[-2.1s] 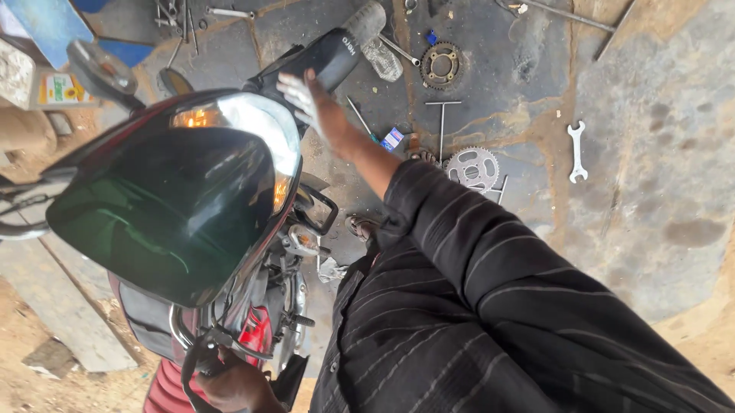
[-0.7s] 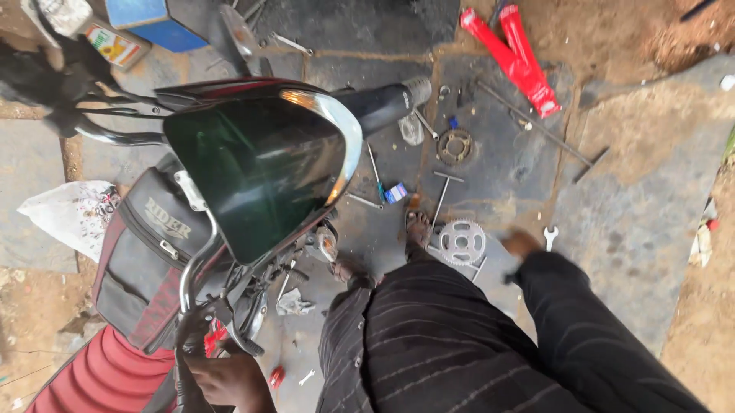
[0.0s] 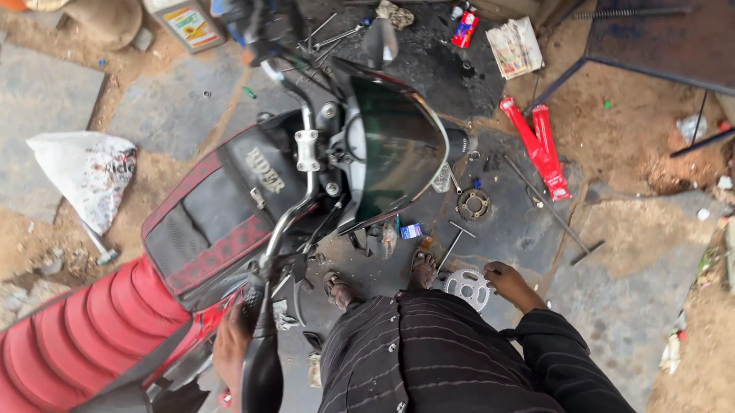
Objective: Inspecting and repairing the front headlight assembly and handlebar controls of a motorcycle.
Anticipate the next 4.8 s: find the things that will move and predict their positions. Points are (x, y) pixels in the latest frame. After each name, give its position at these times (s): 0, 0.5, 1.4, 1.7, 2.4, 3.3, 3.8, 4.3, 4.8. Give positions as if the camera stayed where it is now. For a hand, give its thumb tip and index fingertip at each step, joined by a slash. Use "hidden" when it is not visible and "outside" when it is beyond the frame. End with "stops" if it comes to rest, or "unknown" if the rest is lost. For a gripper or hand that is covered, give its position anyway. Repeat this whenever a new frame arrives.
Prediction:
motorcycle handlebar: (307, 150) (306, 150) (281, 140) (281, 140) (211, 78) (207, 96) (212, 96) (210, 92) (253, 124)
left hand: (255, 322)/(237, 301) (269, 323)/(251, 304) (198, 205)/(196, 209) outside outside outside outside (105, 47)/(101, 35) (183, 296)/(181, 284)
right hand: (485, 272)/(484, 270) (491, 284)/(491, 287) (469, 256)/(466, 257) (472, 289)/(468, 290) (443, 317)/(439, 320) (449, 329)/(446, 332) (458, 316)/(453, 319) (471, 305)/(467, 309) (486, 269)/(484, 272)

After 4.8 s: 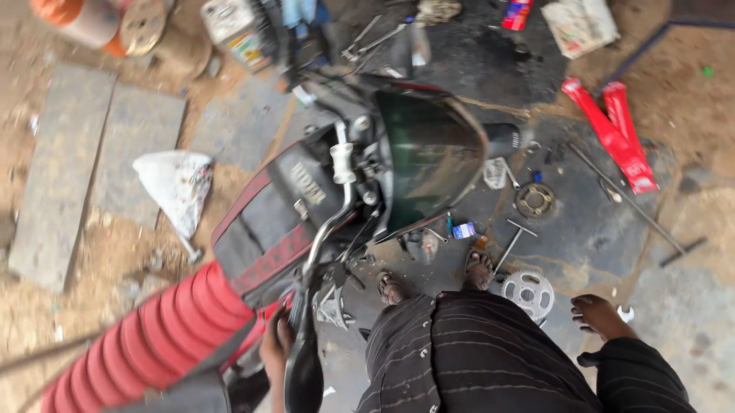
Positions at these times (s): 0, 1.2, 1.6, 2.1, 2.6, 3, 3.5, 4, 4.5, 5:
motorcycle handlebar: (342, 162) (372, 175) (376, 174) (379, 183) (383, 219) (366, 234) (379, 151) (316, 55) stops
left hand: (287, 320)/(285, 309) (346, 325)/(328, 323) (360, 335)/(341, 323) (372, 335)/(356, 343) (418, 350)/(394, 340) (469, 395)/(429, 359) outside outside outside outside
right hand: (573, 299)/(570, 301) (594, 301)/(591, 303) (601, 303)/(598, 305) (617, 294)/(613, 297) (580, 264)/(576, 264) (499, 249)/(487, 247) (530, 228)/(507, 229) (463, 255)/(457, 252) (366, 243)/(364, 243) (330, 267)/(340, 265)

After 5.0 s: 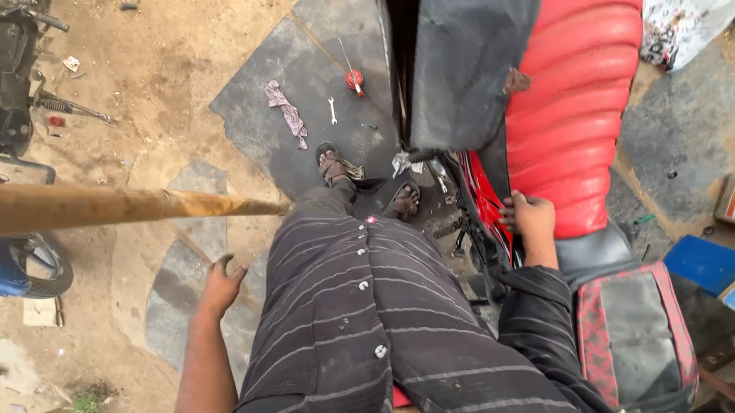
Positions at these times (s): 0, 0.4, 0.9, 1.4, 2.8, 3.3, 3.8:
left hand: (247, 269)/(231, 256) (257, 283)/(252, 280) (281, 217)/(276, 205) (291, 206)/(282, 196) unknown
right hand: (513, 194)/(507, 203) (545, 227)/(533, 239) (565, 230)/(605, 227) (579, 203)/(631, 207) outside outside outside

